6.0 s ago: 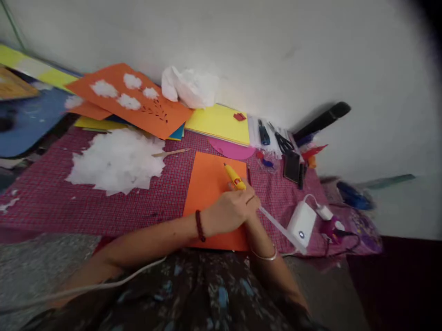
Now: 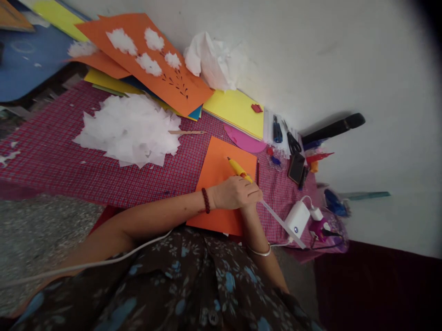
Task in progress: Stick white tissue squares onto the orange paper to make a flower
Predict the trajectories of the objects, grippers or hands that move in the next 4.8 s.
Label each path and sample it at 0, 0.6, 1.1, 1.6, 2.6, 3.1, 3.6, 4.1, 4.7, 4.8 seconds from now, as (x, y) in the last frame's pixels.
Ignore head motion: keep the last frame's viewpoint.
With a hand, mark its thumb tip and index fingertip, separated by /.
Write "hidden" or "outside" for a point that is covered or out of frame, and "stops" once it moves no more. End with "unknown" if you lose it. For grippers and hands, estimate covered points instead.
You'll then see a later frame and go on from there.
yellow hot glue gun: (240, 170) (239, 170) (238, 168) (237, 167) (247, 161) (295, 163) (311, 180) (322, 191) (317, 199) (317, 199)
left hand: (256, 196)/(253, 195) (256, 194)/(255, 193) (257, 191)/(254, 191) (256, 189)/(253, 189) (243, 185)/(257, 176) (238, 181)/(239, 182) (237, 186)/(233, 186) stops
right hand: (243, 182)/(234, 178) (244, 182)/(240, 179) (243, 179)/(237, 176) (242, 178)/(237, 175) (242, 164)/(246, 173) (294, 170)/(293, 181) unknown

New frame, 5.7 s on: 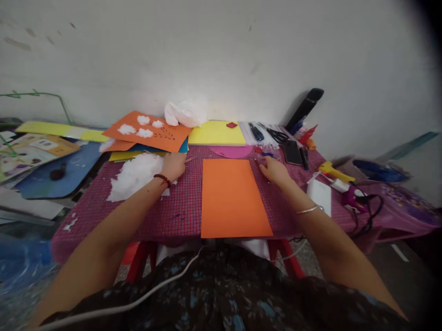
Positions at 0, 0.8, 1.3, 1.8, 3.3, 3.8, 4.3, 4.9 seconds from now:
thin wooden stick: (189, 160) (231, 177) (246, 166) (242, 162) (249, 157) (240, 159) stops
left hand: (182, 162)/(182, 163) (230, 178)/(229, 178) (233, 191)/(231, 194) (236, 208)/(240, 200) (213, 172)/(212, 175) (214, 172)/(214, 175) (214, 173)/(212, 177) (213, 173)/(209, 178)
right hand: (260, 164)/(262, 159) (228, 184)/(223, 179) (241, 163)/(236, 164) (239, 163)/(238, 163) (255, 150)/(251, 156) (248, 155)/(243, 157) stops

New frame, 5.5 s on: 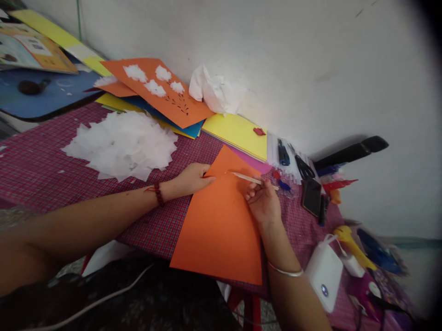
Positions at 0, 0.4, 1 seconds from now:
thin wooden stick: (253, 179) (253, 180) (279, 178)
left hand: (214, 179)/(208, 182) (214, 180)/(209, 182) (214, 173)/(217, 175)
right hand: (264, 176)/(256, 178) (264, 176)/(256, 178) (286, 177)/(285, 178)

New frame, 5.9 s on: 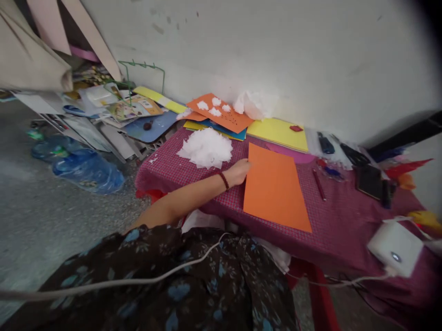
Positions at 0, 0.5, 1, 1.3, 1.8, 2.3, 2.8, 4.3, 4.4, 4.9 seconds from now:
thin wooden stick: hidden (298, 151) (291, 145) (298, 145) (295, 146) (293, 146) (291, 147) (289, 158) stops
white tissue square: hidden hidden (209, 129) (232, 132) (270, 145) (267, 147) (258, 137) (254, 146) stops
left hand: (262, 164)/(271, 161) (189, 152)/(203, 155) (205, 140)/(204, 140) (228, 132)/(227, 129) (259, 146)/(260, 144) (258, 144)/(258, 140) (254, 140)/(254, 141) (249, 149)/(252, 146) (248, 149)/(251, 144) (248, 149)/(250, 143)

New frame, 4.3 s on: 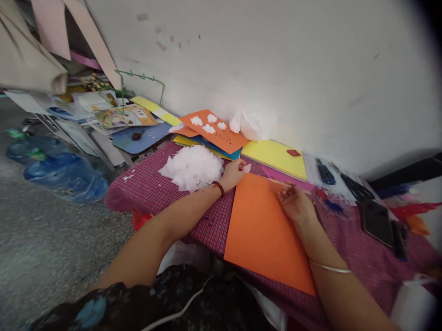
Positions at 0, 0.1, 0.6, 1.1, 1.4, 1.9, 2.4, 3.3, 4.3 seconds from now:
white tissue square: (247, 168) (245, 168) (245, 168) (249, 170) (251, 171) (253, 178) (249, 169) stops
left hand: (242, 171)/(246, 168) (241, 171)/(245, 166) (241, 171)/(244, 164) (246, 169)/(259, 161) (244, 170)/(250, 171) (251, 179)/(245, 182) (250, 168)/(243, 173) (252, 170)/(245, 174) (252, 172)/(244, 176)

